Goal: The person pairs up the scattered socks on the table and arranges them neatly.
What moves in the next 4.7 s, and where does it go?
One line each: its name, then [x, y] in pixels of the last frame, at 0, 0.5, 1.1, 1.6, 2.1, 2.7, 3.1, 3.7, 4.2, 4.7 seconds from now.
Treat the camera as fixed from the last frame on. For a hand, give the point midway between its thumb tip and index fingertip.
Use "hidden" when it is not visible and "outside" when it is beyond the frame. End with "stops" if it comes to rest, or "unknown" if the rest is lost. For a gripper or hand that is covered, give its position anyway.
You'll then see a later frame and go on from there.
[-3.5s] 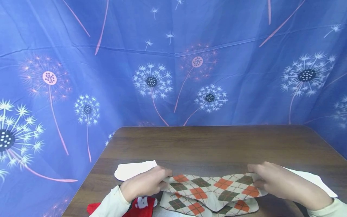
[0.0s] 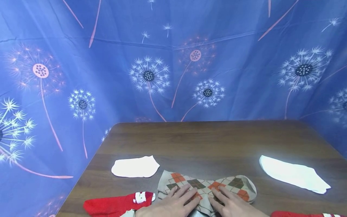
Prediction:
beige argyle sock: [206, 190] [207, 186] [207, 176] [206, 165] [206, 157] [206, 150] [206, 145] [204, 140] [204, 138] [204, 136]
beige argyle sock: [205, 205] [206, 199] [206, 187] [205, 174] [204, 165] [204, 158] [205, 153] [204, 147] [203, 145] [204, 143]
left hand: [200, 216] [201, 210] [204, 195] [204, 183] [204, 173] [205, 165] [205, 159] [205, 153] [205, 150] unknown
right hand: [214, 214] [214, 211] [214, 195] [215, 185] [213, 173] [214, 162] [214, 157] [213, 151] [212, 148] [211, 144]

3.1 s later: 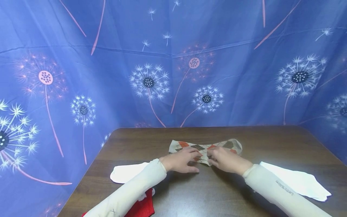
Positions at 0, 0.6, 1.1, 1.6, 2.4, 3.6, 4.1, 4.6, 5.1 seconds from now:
beige argyle sock: [205, 151] [204, 145] [203, 143] stops
beige argyle sock: [204, 159] [203, 153] [202, 150] stops
left hand: [204, 164] [205, 159] [205, 155] unknown
right hand: [213, 162] [213, 156] [211, 153] [210, 150] [207, 152] [199, 163] [190, 163] [183, 161] [170, 165]

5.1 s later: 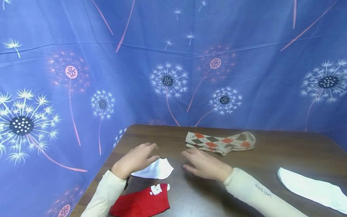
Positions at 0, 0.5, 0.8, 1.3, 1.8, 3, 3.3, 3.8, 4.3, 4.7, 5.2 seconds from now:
white ankle sock: [154, 170] [154, 170] [154, 170] [154, 170] [154, 170] [152, 171] [153, 170] [155, 169] [158, 167] [160, 166] [169, 164]
left hand: [160, 154] [153, 156] [147, 157] [143, 160] [140, 162] [134, 165] [133, 164] [136, 165] [139, 165] [140, 162] [146, 163]
right hand: [186, 163] [180, 164] [177, 163] [170, 162] [166, 163] [169, 166] [169, 162] [173, 164] [176, 164] [178, 161] [184, 157]

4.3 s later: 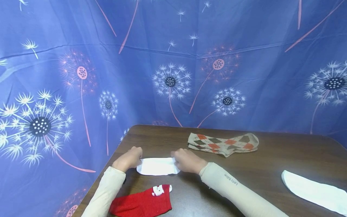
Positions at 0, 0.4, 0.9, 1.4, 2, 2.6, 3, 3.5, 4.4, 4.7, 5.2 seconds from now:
white ankle sock: [158, 166] [160, 165] [166, 163] [171, 163] [184, 165] [194, 167] [200, 168] [207, 174] [217, 179] [221, 180] [223, 177]
left hand: [143, 163] [143, 161] [149, 162] [152, 164] [163, 166] [169, 169] [174, 168] [180, 172] [192, 175] [195, 176] [198, 173]
right hand: [178, 163] [180, 160] [185, 157] [190, 156] [204, 155] [213, 159] [220, 160] [229, 166] [239, 173] [242, 176] [245, 174]

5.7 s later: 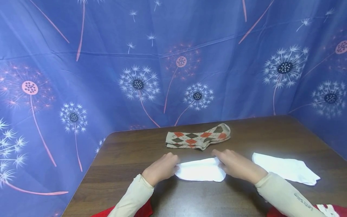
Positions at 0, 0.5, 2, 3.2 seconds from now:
white ankle sock: [200, 170] [202, 171] [208, 174] [208, 174]
left hand: [180, 171] [181, 171] [193, 164] [218, 162]
right hand: [221, 163] [222, 166] [238, 163] [257, 159]

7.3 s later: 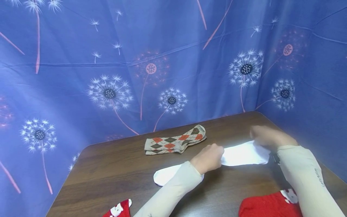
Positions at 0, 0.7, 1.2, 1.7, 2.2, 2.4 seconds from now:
white ankle sock: [245, 154] [235, 149] [230, 149] [222, 150] [219, 150] [217, 150]
left hand: [224, 161] [212, 161] [206, 162] [198, 162] [194, 161] [190, 162]

